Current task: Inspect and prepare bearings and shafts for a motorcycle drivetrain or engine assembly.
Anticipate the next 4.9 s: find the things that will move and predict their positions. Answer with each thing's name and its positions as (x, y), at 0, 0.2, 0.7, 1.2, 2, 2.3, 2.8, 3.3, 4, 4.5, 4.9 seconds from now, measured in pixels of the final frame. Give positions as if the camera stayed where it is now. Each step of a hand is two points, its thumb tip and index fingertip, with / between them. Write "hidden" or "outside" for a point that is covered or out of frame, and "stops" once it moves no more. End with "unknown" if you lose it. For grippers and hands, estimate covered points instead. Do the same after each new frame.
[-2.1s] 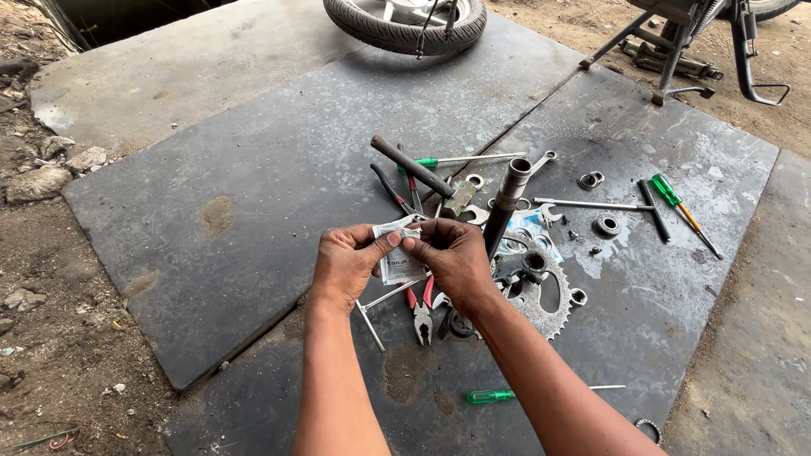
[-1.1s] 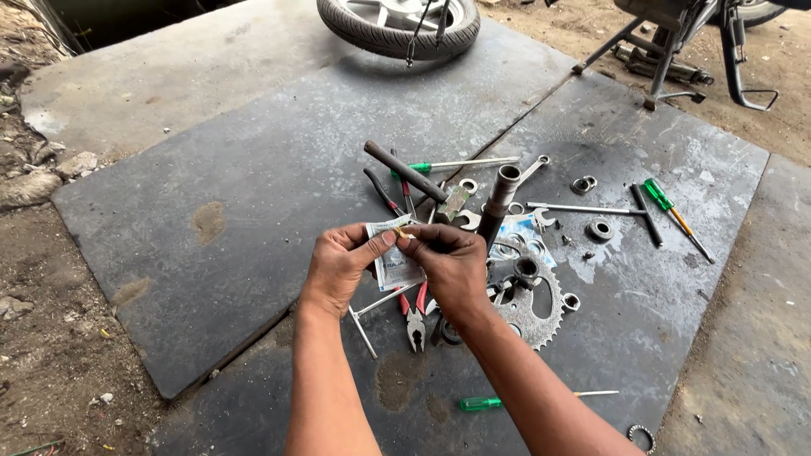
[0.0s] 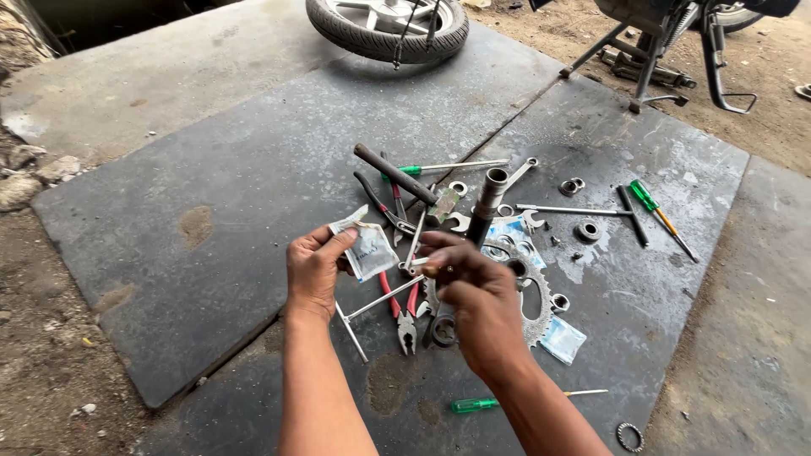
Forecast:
small clear grease sachet: (367, 250) (371, 243) (383, 244) (388, 242) (376, 248) (366, 248) (386, 246) (392, 246) stops
black steering stem shaft with bearing: (480, 223) (480, 223) (480, 223) (480, 223) (480, 223) (477, 229) (473, 251) (458, 251) stops
left hand: (353, 231)/(360, 227) (353, 226)/(358, 222) (370, 228)/(372, 224) (375, 227)/(377, 223) (361, 233)/(363, 228) (350, 232)/(353, 227) (371, 231)/(376, 227) (378, 233)/(380, 228) stops
right hand: (447, 303)/(429, 274) (516, 277)/(510, 263) (494, 282)/(470, 260) (492, 291)/(454, 260) (438, 248)/(499, 191) (451, 240)/(499, 173) (455, 272)/(470, 195) (486, 291)/(462, 257) (507, 299)/(479, 266) (485, 306)/(460, 265) (484, 313)/(469, 263)

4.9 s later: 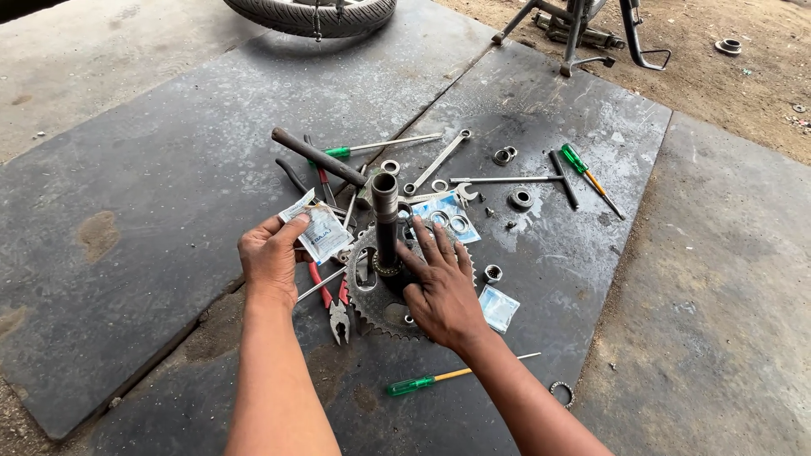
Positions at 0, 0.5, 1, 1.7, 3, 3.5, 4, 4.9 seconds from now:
small clear grease sachet: (322, 233) (307, 233) (302, 235) (301, 230) (286, 241) (296, 254) (301, 257) (310, 253)
black steering stem shaft with bearing: (387, 229) (387, 229) (406, 224) (380, 223) stops
left hand: (303, 217)/(306, 213) (288, 220)/(292, 212) (282, 221)/(287, 216) (281, 216)/(287, 213) (280, 235)/(281, 232) (283, 235)/(286, 233) (291, 232)/(289, 227) (298, 228)/(306, 232)
right hand: (416, 288)/(398, 239) (362, 252)/(419, 171) (397, 242)/(410, 158) (557, 128)/(652, 73) (288, 238)/(292, 202) (299, 240)/(300, 221) (298, 238)/(300, 236) (312, 242)/(308, 233)

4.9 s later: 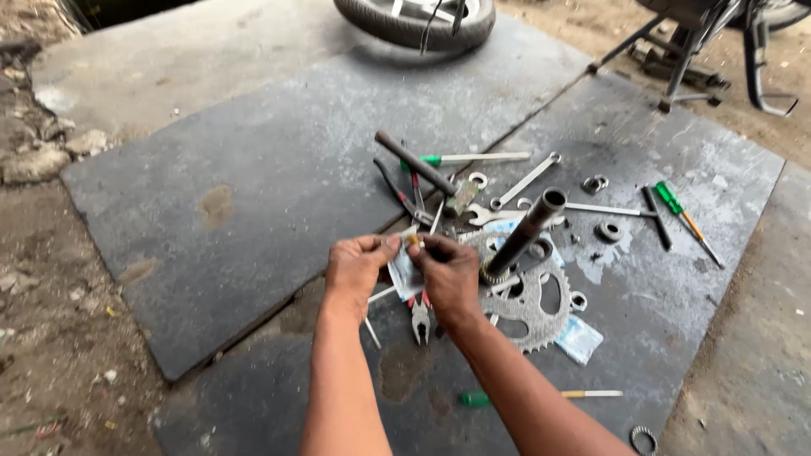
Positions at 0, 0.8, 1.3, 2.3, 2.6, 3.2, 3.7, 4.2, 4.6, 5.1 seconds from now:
small clear grease sachet: (404, 265) (382, 256) (403, 247) (400, 246) (400, 247) (393, 247) (382, 248) (431, 246) (440, 252) (440, 253)
black steering stem shaft with bearing: (518, 241) (518, 241) (518, 241) (518, 241) (518, 241) (518, 241) (520, 240) (502, 246) stops
left hand: (396, 240)/(401, 244) (362, 238)/(365, 242) (382, 227)/(384, 232) (377, 227)/(379, 232) (377, 230)/(377, 234) (371, 228)/(372, 234) (359, 231)/(361, 237) (408, 229)/(412, 232) (419, 231)/(423, 238) (418, 231)/(422, 237)
right hand: (409, 255)/(406, 246) (429, 313)/(418, 288) (523, 330)/(513, 279) (520, 325)/(507, 273) (519, 318)/(492, 268) (484, 281)/(549, 225) (497, 250)/(550, 182) (513, 277)/(534, 207) (518, 311)/(505, 260) (506, 314)/(509, 258)

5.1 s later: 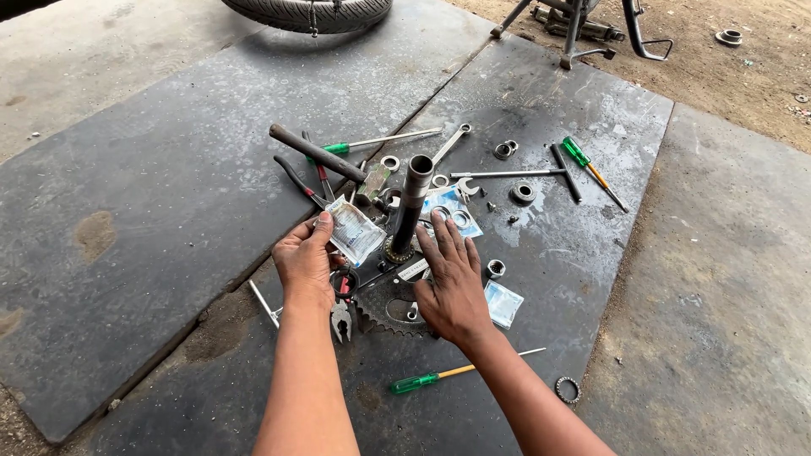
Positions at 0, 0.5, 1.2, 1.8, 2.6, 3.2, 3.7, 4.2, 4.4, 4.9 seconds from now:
right hand: (425, 282)/(421, 226) (399, 300)/(418, 254) (394, 289)/(385, 246) (396, 300)/(387, 260) (400, 297)/(417, 245) (395, 296)/(420, 246) (415, 281)/(423, 227) (403, 304)/(423, 250) (418, 276)/(420, 226) (425, 275)/(420, 221)

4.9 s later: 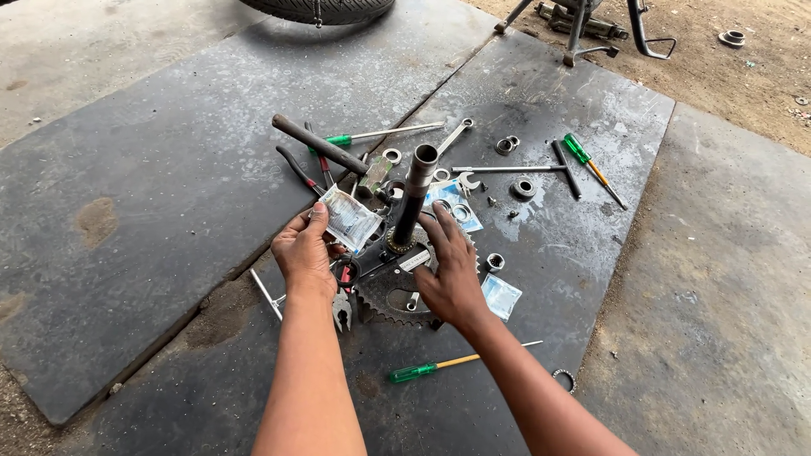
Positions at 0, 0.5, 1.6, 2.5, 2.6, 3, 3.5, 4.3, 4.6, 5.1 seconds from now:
right hand: (427, 267)/(423, 213) (414, 292)/(415, 233) (407, 272)/(410, 221) (406, 286)/(404, 253) (418, 278)/(420, 236) (409, 279)/(424, 231) (392, 299)/(424, 247) (388, 295)/(389, 252) (392, 297)/(389, 256) (394, 300)/(392, 260)

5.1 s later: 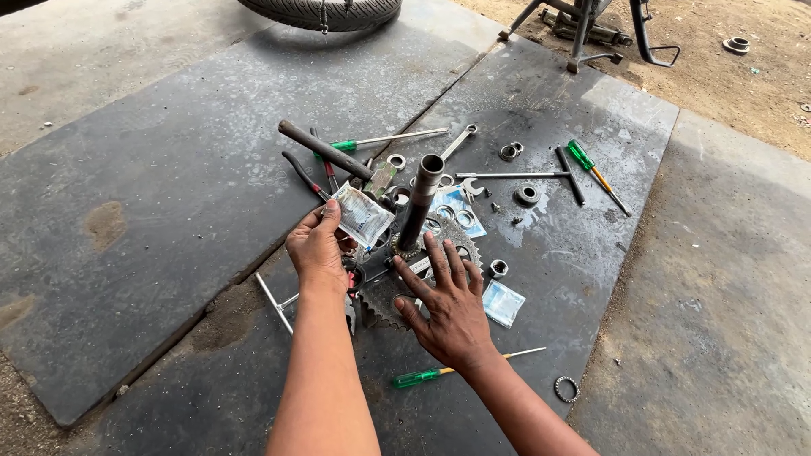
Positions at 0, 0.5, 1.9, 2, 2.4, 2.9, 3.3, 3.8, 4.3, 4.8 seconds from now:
right hand: (398, 300)/(396, 261) (400, 300)/(398, 263) (393, 294)/(424, 244) (393, 293)/(428, 242) (406, 278)/(428, 235) (423, 255)/(421, 228) (451, 209)/(422, 209) (403, 282)/(433, 241) (389, 296)/(423, 251) (379, 302)/(413, 253)

